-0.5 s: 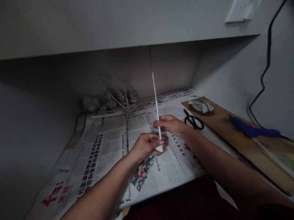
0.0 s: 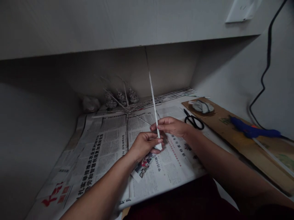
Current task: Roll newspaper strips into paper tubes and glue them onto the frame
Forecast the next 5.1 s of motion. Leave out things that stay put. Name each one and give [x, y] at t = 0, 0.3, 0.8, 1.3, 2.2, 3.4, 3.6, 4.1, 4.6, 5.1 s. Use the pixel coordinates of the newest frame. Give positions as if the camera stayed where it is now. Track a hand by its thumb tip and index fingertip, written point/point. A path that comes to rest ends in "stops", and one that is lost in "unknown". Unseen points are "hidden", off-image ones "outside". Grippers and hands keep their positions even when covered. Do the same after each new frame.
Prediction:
rolled newspaper tube: [154, 105] [155, 105] [159, 104] [158, 104] [154, 104] [161, 99] [164, 99] [163, 99] [173, 92] [189, 95]
left hand: [164, 140]/[164, 138] [164, 140]/[164, 139] [165, 139]/[165, 139] [164, 140]/[165, 139] [164, 141]/[164, 138] [164, 142]/[163, 140] [162, 141]/[162, 139] [163, 143]/[163, 140] [155, 139]/[156, 133] [131, 148]/[131, 136]
right hand: [156, 127]/[152, 128] [156, 127]/[152, 128] [157, 123]/[155, 126] [156, 127]/[154, 128] [193, 101]/[195, 98] [156, 126]/[159, 127] [158, 124]/[156, 126] [156, 126]/[157, 127] [155, 124]/[157, 125] [140, 135]/[139, 135]

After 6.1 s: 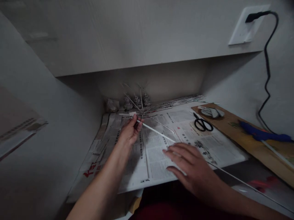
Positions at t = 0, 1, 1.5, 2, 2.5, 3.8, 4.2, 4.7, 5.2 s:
rolled newspaper tube: [191, 152] [187, 164] [183, 166] [181, 164] [179, 162] [177, 162] [176, 160] [172, 148] [173, 149]
left hand: [136, 116]/[137, 117] [138, 120]/[140, 121] [139, 121]/[140, 121] [141, 122]/[142, 123] [141, 121]/[144, 123] [144, 122]/[146, 125] [145, 122]/[147, 125] [147, 123]/[149, 124] [147, 123]/[150, 125]
right hand: [172, 170]/[164, 153] [198, 171]/[197, 189] [188, 168]/[187, 180] [183, 164]/[180, 172] [182, 161]/[180, 169] [169, 151]/[166, 160] [164, 145]/[164, 153] [159, 139]/[161, 145] [158, 142]/[161, 143]

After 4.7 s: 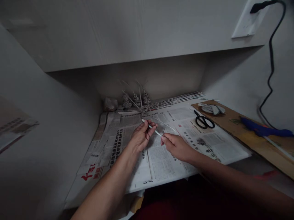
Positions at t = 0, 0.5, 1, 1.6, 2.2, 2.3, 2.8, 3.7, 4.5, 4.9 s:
rolled newspaper tube: [175, 147] [176, 147] [174, 153] [177, 155] [175, 154] [172, 150] [170, 146] [182, 155] [174, 148] [170, 146]
left hand: [147, 121]/[150, 122] [147, 121]/[151, 123] [146, 121]/[150, 123] [148, 121]/[151, 123] [145, 120]/[148, 123] [146, 120]/[149, 123] [138, 118]/[142, 121] [131, 118]/[136, 120] [141, 120]/[144, 122] [141, 121]/[145, 123]
right hand: [161, 137]/[163, 144] [160, 140]/[163, 141] [157, 135]/[158, 142] [158, 135]/[157, 141] [159, 134]/[159, 144] [156, 134]/[157, 141] [162, 143]/[162, 148] [197, 161]/[200, 178] [161, 142]/[164, 148] [155, 136]/[157, 135]

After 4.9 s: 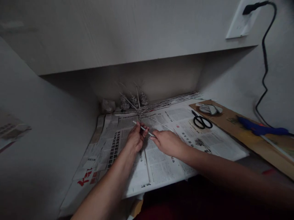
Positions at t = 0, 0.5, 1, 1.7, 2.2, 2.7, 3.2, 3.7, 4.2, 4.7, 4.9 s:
right hand: [153, 138]/[155, 138] [151, 137]/[152, 143] [149, 135]/[152, 141] [150, 135]/[151, 143] [149, 133]/[149, 141] [147, 134]/[150, 139] [150, 138]/[154, 142] [147, 134]/[149, 139] [146, 129]/[147, 137] [151, 140]/[153, 145] [157, 139]/[157, 148]

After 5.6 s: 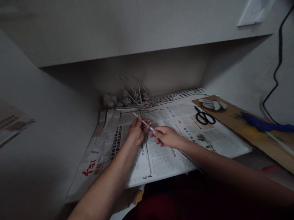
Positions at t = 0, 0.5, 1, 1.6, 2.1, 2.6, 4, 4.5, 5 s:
rolled newspaper tube: [168, 143] [168, 141] [176, 148] [171, 148] [170, 137] [169, 139] [165, 146] stops
left hand: [141, 115]/[144, 118] [139, 115]/[142, 118] [137, 114]/[141, 117] [140, 114]/[143, 117] [129, 114]/[134, 115] [129, 115]/[134, 115] [124, 115]/[130, 116] [126, 115]/[131, 116] [129, 114]/[133, 117]
right hand: [152, 131]/[152, 137] [154, 133]/[154, 140] [167, 136]/[163, 146] [161, 138]/[161, 144] [194, 153]/[193, 148] [196, 156]/[195, 158] [168, 150]/[169, 155] [163, 148]/[163, 150] [158, 136]/[155, 147]

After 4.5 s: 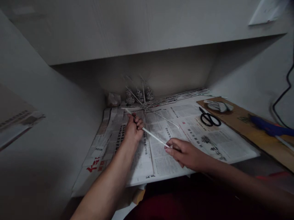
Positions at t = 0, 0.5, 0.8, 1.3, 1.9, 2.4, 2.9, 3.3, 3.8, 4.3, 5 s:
rolled newspaper tube: [168, 147] [167, 147] [164, 141] [163, 146] [171, 145] [173, 140] [174, 140] [176, 146] [176, 147] [180, 147] [182, 148]
left hand: [130, 114]/[135, 116] [133, 114]/[137, 116] [133, 115]/[138, 116] [135, 114]/[139, 116] [144, 114]/[147, 117] [151, 117]/[152, 120] [152, 118]/[153, 120] [155, 120]/[158, 121] stops
right hand: [167, 149]/[166, 151] [162, 137]/[158, 148] [157, 137]/[159, 142] [154, 132]/[152, 142] [157, 130]/[155, 136] [158, 131]/[162, 136] [159, 129]/[161, 135] [158, 126]/[159, 133] [158, 124]/[160, 132] [159, 126]/[160, 134] [161, 125]/[162, 134]

